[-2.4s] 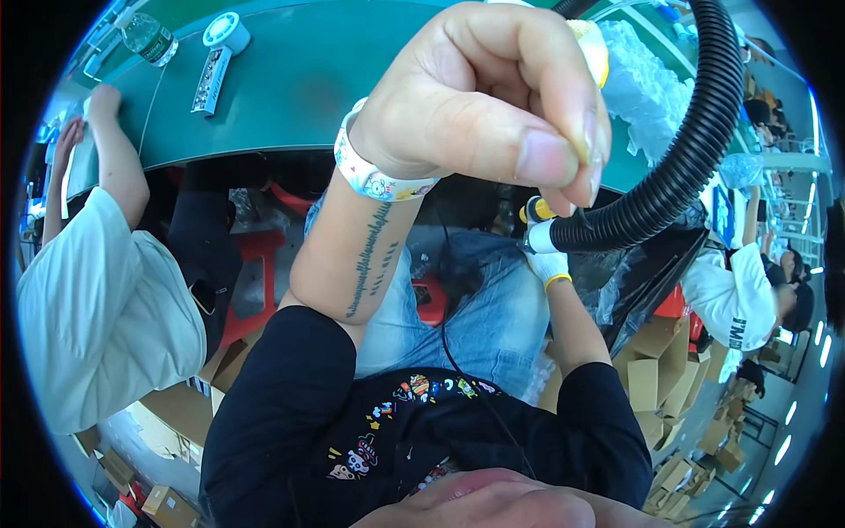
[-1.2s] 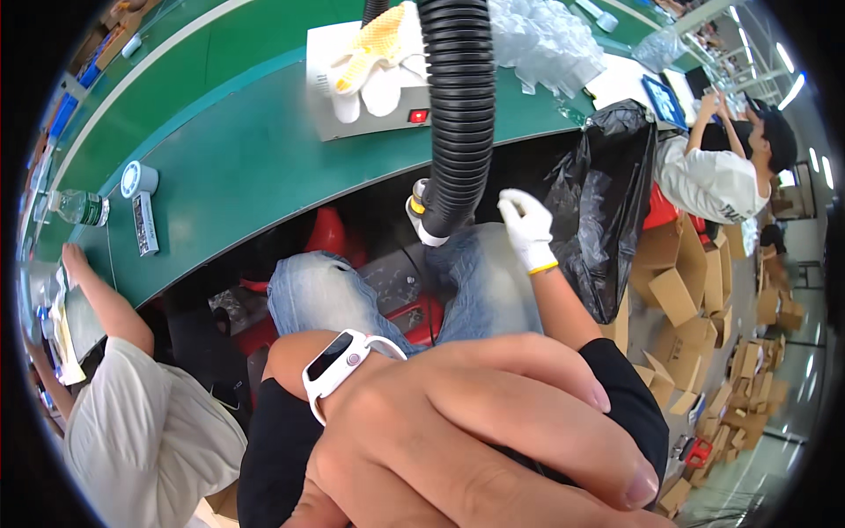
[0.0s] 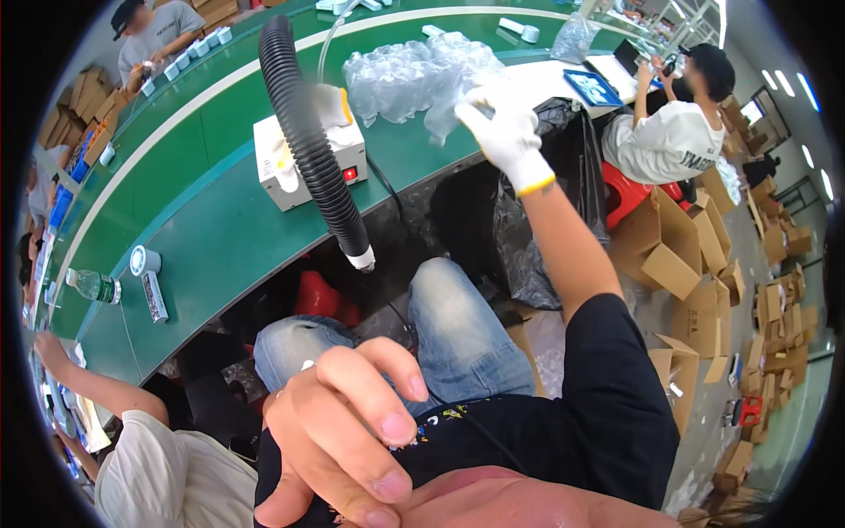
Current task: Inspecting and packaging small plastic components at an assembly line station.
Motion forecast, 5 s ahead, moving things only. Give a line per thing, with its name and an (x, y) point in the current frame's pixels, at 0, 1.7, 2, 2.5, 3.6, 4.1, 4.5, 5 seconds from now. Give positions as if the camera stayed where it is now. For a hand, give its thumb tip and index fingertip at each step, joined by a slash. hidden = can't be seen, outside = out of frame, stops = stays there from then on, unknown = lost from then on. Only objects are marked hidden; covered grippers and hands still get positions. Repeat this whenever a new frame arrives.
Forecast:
light blue handheld fan: (149, 277) (149, 277) (149, 277) (149, 277) (152, 269) (320, 285) (371, 300) (375, 311)
clear plastic handle cover: hidden (371, 292) (360, 286) (372, 278) (375, 295) (375, 309) (398, 320) (399, 309)
small translucent plastic bag: hidden (380, 296) (509, 228) hidden hidden hidden hidden hidden
left hand: (277, 522)/outside (357, 269)/(361, 267) (344, 266)/(358, 263) (349, 270)/(342, 257) (169, 271)/(164, 270) (330, 280)/(324, 270) (371, 312)/(349, 278) (372, 310)/(348, 285)
right hand: (464, 113)/(468, 100) (381, 312)/(383, 294) (522, 212)/(511, 205) (459, 286)/(468, 257) (377, 305)/(368, 283) (387, 330)/(380, 286) (391, 309)/(377, 290) (417, 260)/(385, 274)

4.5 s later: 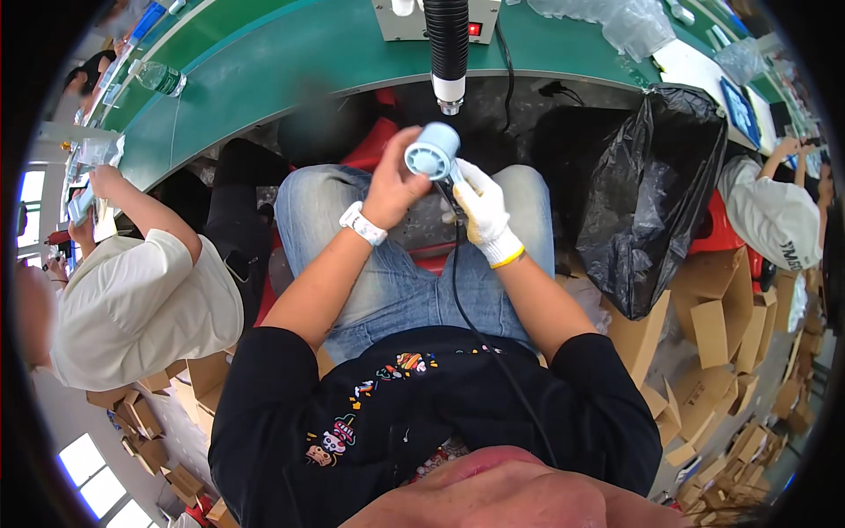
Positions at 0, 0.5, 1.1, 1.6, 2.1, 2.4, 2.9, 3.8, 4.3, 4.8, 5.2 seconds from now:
light blue handheld fan: (438, 161) (437, 177) (441, 187) (444, 240) (473, 228) (448, 238) (255, 27) outside outside outside hidden
clear plastic handle cover: (456, 198) (461, 190) (463, 196) (454, 212) (445, 228) (440, 238) (271, 15) hidden hidden hidden hidden
clear plastic handle cover: hidden hidden hidden hidden hidden hidden hidden (480, 115) (438, 152) (449, 158) (432, 151)
small translucent plastic bag: hidden hidden hidden hidden hidden hidden hidden (481, 113) (438, 152) (672, 138) hidden
left hand: (432, 174)/(426, 132) (434, 176)/(422, 141) (414, 172)/(422, 161) (429, 247)/(436, 235) (450, 243)/(463, 235) (425, 251)/(425, 215) (257, 42)/(237, 30) (387, 128)/(401, 113) (438, 147)/(449, 127) (435, 135)/(454, 129) (413, 129)/(415, 118)
right hand: (454, 184)/(449, 161) (504, 153)/(465, 152) (516, 160)/(468, 150) (427, 265)/(420, 247) (434, 250)/(434, 234) (422, 253)/(419, 228) (518, 157)/(525, 144) (506, 123)/(511, 111) (431, 166)/(437, 140) (669, 148)/(663, 142) (598, 188)/(610, 182)

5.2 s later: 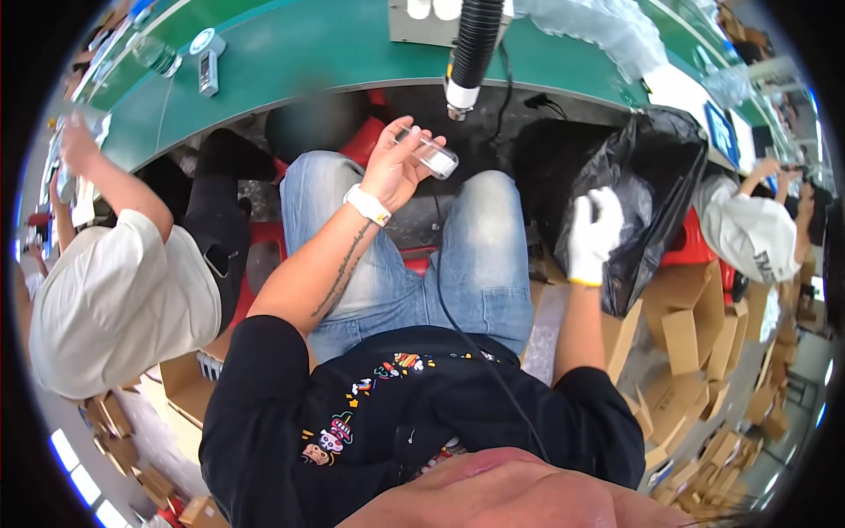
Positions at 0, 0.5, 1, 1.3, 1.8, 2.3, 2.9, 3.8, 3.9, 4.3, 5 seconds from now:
light blue handheld fan: (207, 57) (207, 57) (221, 29) (399, 117) (402, 132) (427, 168) (427, 159) (454, 254) (435, 214) outside outside
clear plastic handle cover: (428, 153) (432, 140) (448, 161) (441, 181) (449, 194) (450, 191) (457, 169) (474, 254) (465, 225) outside outside
left hand: (412, 129)/(413, 119) (356, 125)/(343, 110) (236, 38)/(229, 45) (415, 115)/(413, 110) (426, 141)/(420, 131) (406, 138)/(412, 110) (400, 140)/(404, 117) (442, 266)/(441, 253) (421, 238)/(414, 207) (291, 0)/outside (310, 46)/(321, 41)
right hand: (582, 198)/(593, 193) (415, 153)/(424, 124) (435, 181)/(445, 140) (427, 203)/(437, 159) (427, 213)/(442, 172) (439, 189)/(445, 159) (488, 169)/(448, 177) (446, 271)/(444, 249) (451, 246)/(447, 220) (625, 85)/(638, 78) (648, 88)/(654, 91)

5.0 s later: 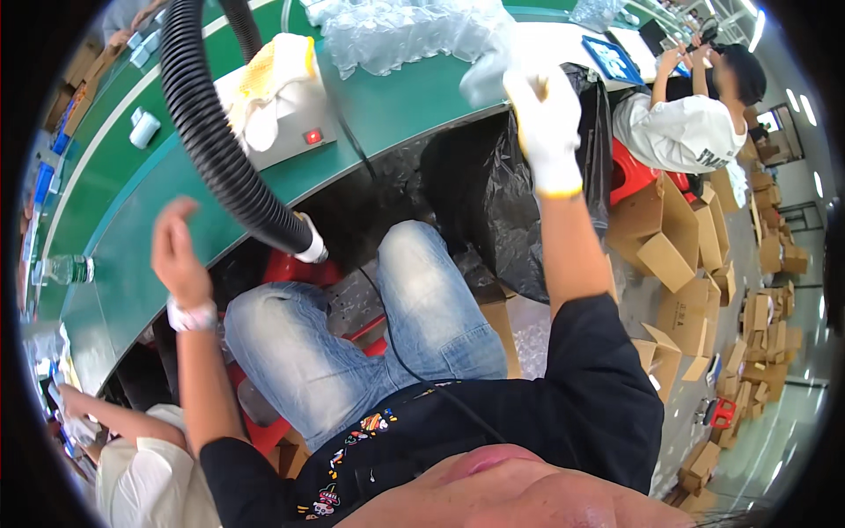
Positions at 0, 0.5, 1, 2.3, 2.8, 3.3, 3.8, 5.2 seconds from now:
clear plastic handle cover: (486, 79) (324, 259) (317, 249) (341, 249) (355, 276) (364, 243) (375, 238) (356, 230)
small translucent plastic bag: (485, 79) (322, 263) (440, 272) (426, 218) (426, 218) hidden hidden hidden
left hand: (177, 223)/(184, 209) (285, 262)/(309, 229) (308, 239)/(328, 226) (291, 257)/(283, 247) (346, 293)/(337, 280) (339, 290)/(331, 281) (344, 292)/(335, 282) (244, 280)/(221, 264)
right hand: (506, 79)/(514, 77) (324, 281)/(322, 243) (449, 264)/(449, 263) (354, 276)/(330, 250) (353, 266)/(350, 265) (356, 232)/(356, 244) (361, 237)/(367, 230) (344, 254)/(340, 229)

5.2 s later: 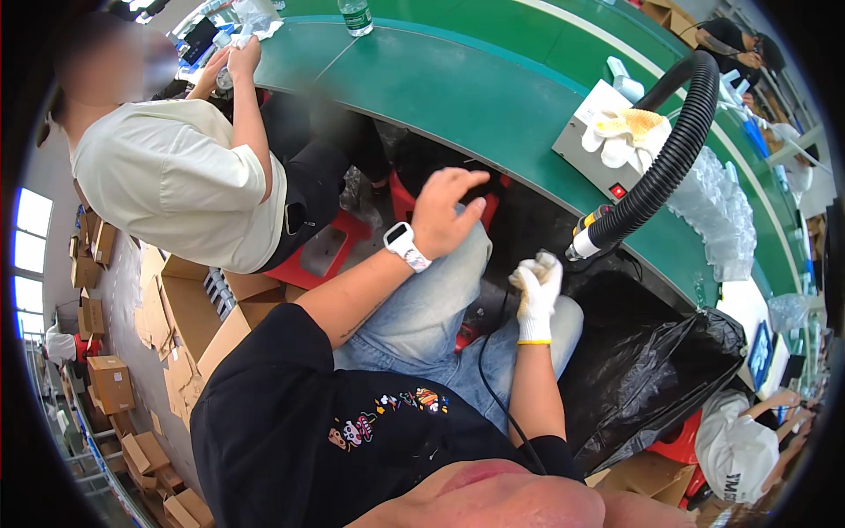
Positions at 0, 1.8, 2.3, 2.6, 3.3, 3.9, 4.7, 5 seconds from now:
clear plastic handle cover: (543, 264) (558, 276) (557, 262) (552, 265) (553, 269) (555, 268) (552, 271) (546, 252)
left hand: (481, 196)/(485, 168) (488, 244)/(476, 235) (483, 237)/(473, 231) (479, 234)/(468, 228) (479, 234)/(468, 229) (482, 235)/(471, 226) stops
right hand: (520, 266)/(534, 250) (549, 280)/(557, 268) (544, 266)/(550, 258) (541, 267)/(546, 259) (545, 269)/(550, 264) (546, 270)/(550, 265) (550, 267)/(551, 261) (542, 266)/(543, 244)

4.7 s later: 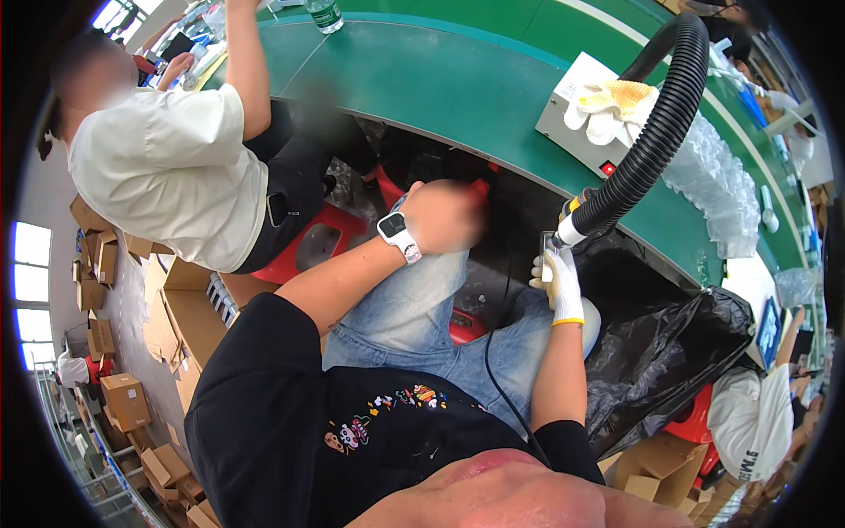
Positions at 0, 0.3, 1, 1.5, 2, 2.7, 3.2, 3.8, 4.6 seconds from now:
clear plastic handle cover: (548, 255) (538, 237) (557, 236) (567, 251) (563, 249) (557, 252) stops
right hand: (545, 251)/(547, 244) (535, 252)/(536, 228) (548, 254)/(559, 234) (570, 246)/(580, 241) (563, 244)/(574, 236) (549, 247)/(560, 237) stops

